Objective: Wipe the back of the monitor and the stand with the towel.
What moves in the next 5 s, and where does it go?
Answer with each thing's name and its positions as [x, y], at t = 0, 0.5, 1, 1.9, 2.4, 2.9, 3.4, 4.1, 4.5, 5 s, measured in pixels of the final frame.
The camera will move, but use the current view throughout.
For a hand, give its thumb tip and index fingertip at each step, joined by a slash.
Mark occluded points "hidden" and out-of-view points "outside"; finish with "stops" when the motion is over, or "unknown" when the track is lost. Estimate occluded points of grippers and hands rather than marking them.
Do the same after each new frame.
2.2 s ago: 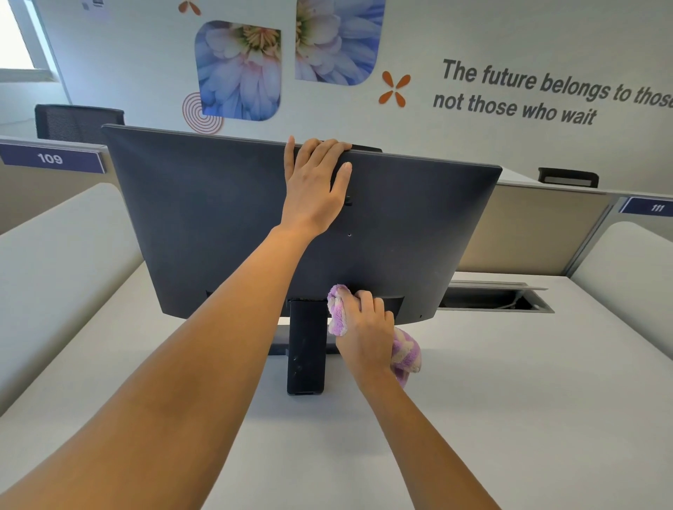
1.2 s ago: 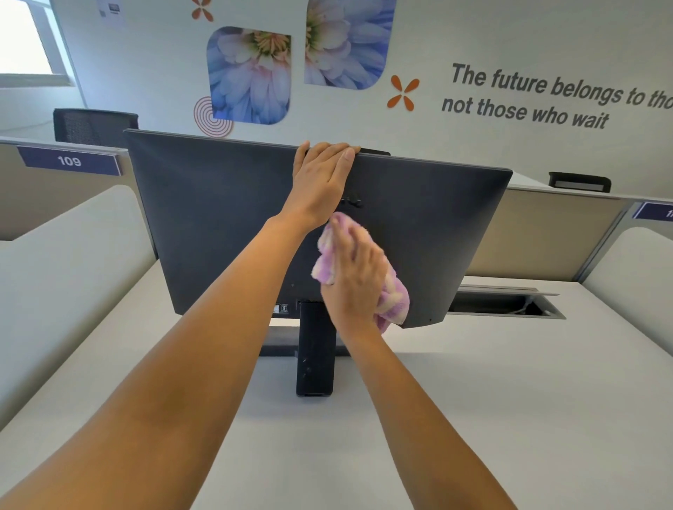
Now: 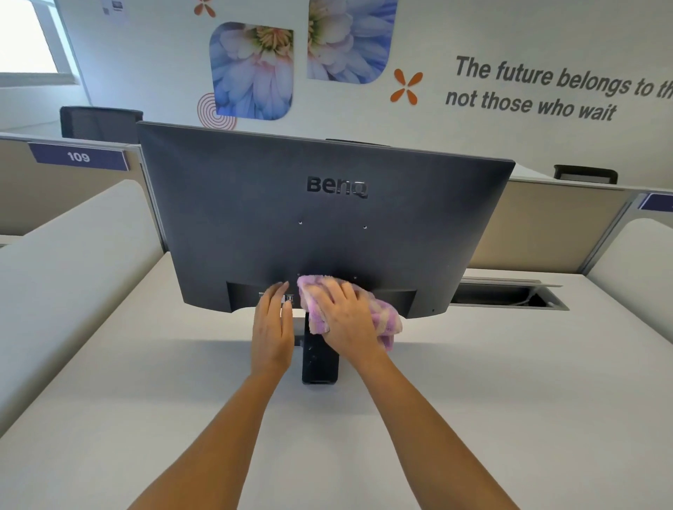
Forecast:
purple and white striped towel: [352, 310] [353, 335] [352, 381] [377, 386] [328, 411] [342, 330] [375, 329] [396, 336] [353, 312] [352, 383]
left hand: [286, 302]/[286, 287] [280, 316]/[301, 320] [274, 315]/[303, 321] stops
right hand: [317, 329]/[310, 291] [324, 350]/[306, 317] [323, 408]/[304, 377] [342, 381]/[332, 356] [330, 362]/[353, 361] [303, 334]/[304, 306] [342, 331]/[349, 301] [363, 331]/[369, 307] [329, 314]/[321, 282] [312, 406]/[306, 378]

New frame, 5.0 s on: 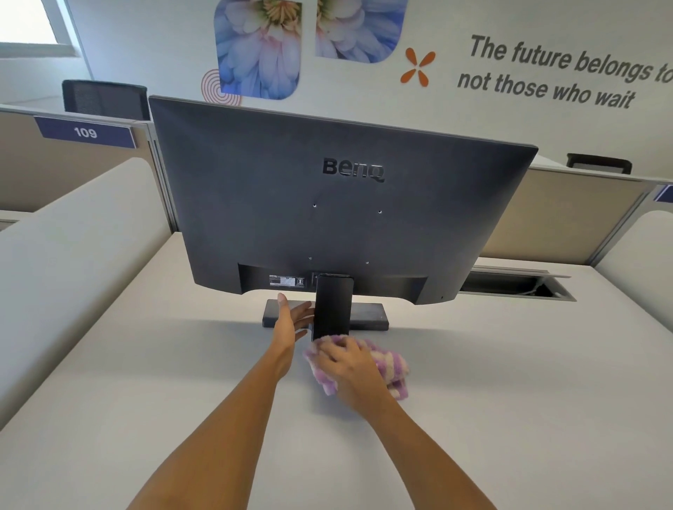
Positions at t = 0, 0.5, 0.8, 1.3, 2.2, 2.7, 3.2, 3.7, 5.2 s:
purple and white striped towel: [360, 366] [315, 354] [280, 332] [264, 302] [243, 318] [242, 319] [234, 327] [337, 329] [363, 328]
left hand: [285, 299]/[311, 305] [259, 299]/[282, 304] [208, 291]/[215, 289] [172, 247]/[183, 237] [170, 246]/[187, 239] [174, 247]/[185, 238] [178, 250]/[185, 239] [207, 276]/[198, 270] [310, 297]/[313, 305]
right hand: [320, 387]/[315, 360] [332, 321]/[338, 316] [294, 302]/[313, 301] [283, 275]/[301, 279] [267, 287]/[266, 280] [244, 296]/[251, 283] [232, 313]/[225, 296] [362, 310]/[378, 313] [365, 310]/[363, 297]

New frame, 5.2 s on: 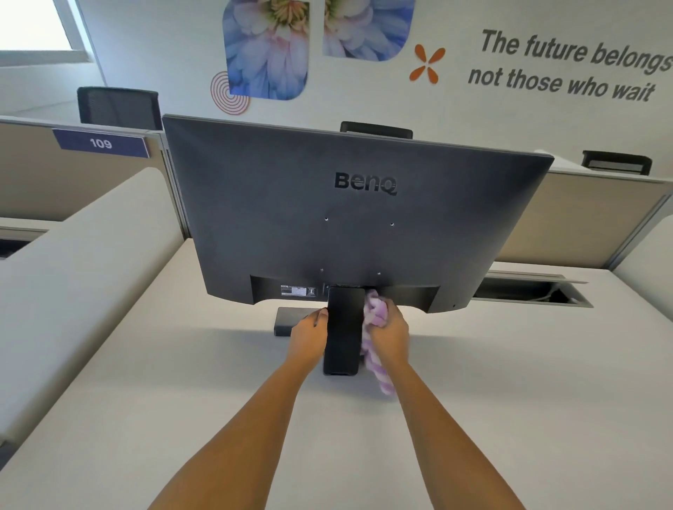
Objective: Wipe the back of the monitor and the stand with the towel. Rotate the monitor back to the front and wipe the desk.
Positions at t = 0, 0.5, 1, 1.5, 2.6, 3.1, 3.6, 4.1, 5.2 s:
purple and white striped towel: [375, 339] [332, 247] [264, 220] [251, 277] [271, 295] [291, 210] [306, 323] [382, 343] [485, 426]
left hand: [321, 308]/[325, 315] [234, 291]/[245, 288] [165, 248]/[200, 244] [158, 245]/[203, 241] [166, 239]/[201, 236] [160, 198]/[195, 195] [176, 205]/[194, 202] [266, 280]/[262, 270] [366, 332]/[354, 317]
right hand: [377, 320]/[374, 307] [310, 227]/[307, 197] [215, 224]/[196, 198] [206, 268]/[190, 244] [225, 271]/[210, 259] [246, 210]/[220, 181] [275, 292]/[274, 283] [360, 312]/[369, 296] [477, 368]/[493, 341]

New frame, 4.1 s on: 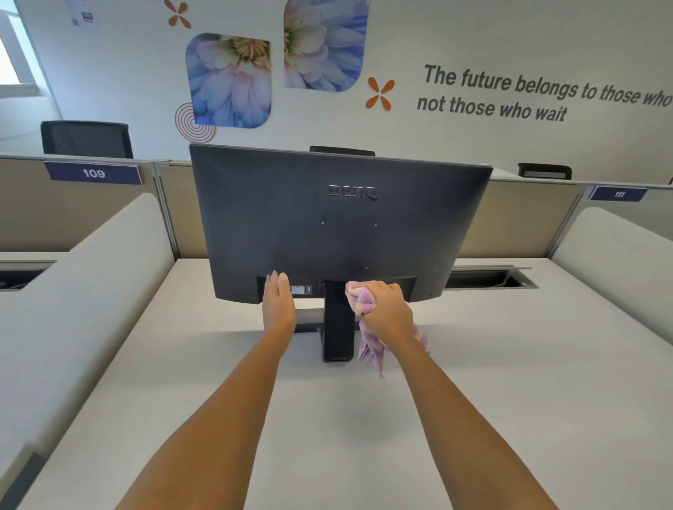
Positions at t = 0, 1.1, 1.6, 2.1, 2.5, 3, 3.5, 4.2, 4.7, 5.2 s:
black BenQ monitor: [339, 227] [339, 227] [339, 227] [340, 234] [333, 237] [307, 254] [300, 269] [319, 271] [317, 265] [340, 274]
purple and white striped towel: [376, 328] [478, 384] stops
left hand: [280, 278]/[272, 272] [367, 312]/[354, 304] [336, 214]/[325, 201] [309, 153]/[306, 149] [320, 147]/[310, 151] [314, 159]/[296, 162] [320, 161]/[311, 174] [332, 162]/[341, 170] unknown
right hand: [359, 298]/[364, 286] [456, 334]/[466, 314] [435, 186]/[445, 161] [408, 163]/[414, 160] [401, 158]/[412, 159] [372, 148]/[386, 155] [351, 148]/[363, 151] [358, 147]/[354, 134] [334, 175]/[308, 182] [364, 178]/[341, 196]

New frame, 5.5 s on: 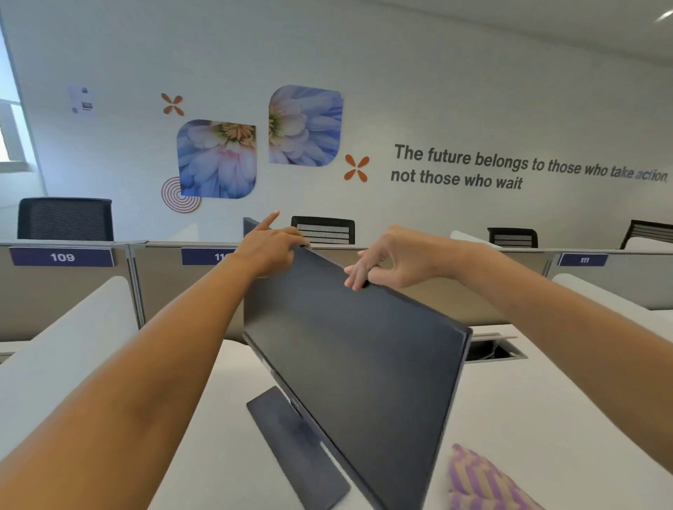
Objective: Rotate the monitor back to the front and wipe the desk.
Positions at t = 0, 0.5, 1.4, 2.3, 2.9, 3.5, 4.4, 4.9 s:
black BenQ monitor: [342, 363] [301, 333] [278, 328] [273, 321] stops
purple and white striped towel: [487, 484] [487, 484] [487, 484] [487, 484] [487, 484] outside [647, 399] [543, 397]
left hand: [291, 242]/[310, 238] [279, 239]/[277, 244] [278, 239]/[263, 239] [275, 277]/[263, 246] [364, 444]/[355, 411] [492, 483]/[475, 491] [486, 358]/[469, 344] [479, 416]/[460, 405]
right hand: [370, 273]/[353, 288] [373, 258]/[358, 249] [369, 247]/[361, 244] [366, 282]/[368, 254] [438, 441]/[442, 416] [485, 466]/[478, 442] [524, 349]/[521, 359] [474, 418]/[472, 395]

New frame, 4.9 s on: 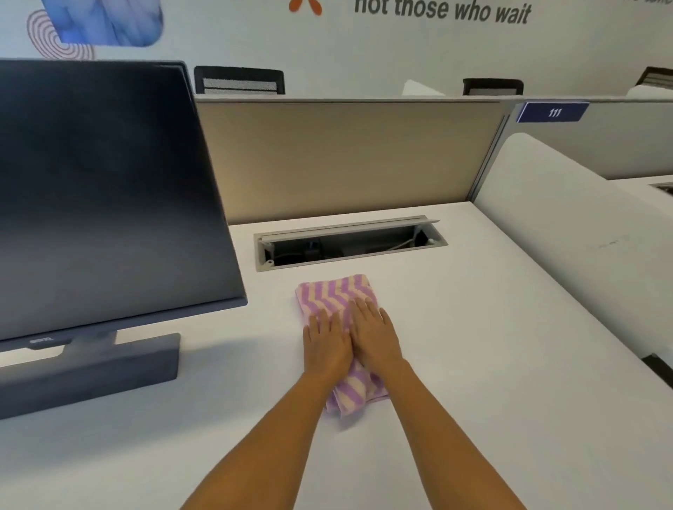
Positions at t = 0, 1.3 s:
purple and white striped towel: [343, 342] [351, 318]
left hand: [345, 325]/[333, 310] [341, 291]/[328, 264]
right hand: [343, 326]/[350, 298] [340, 282]/[352, 258]

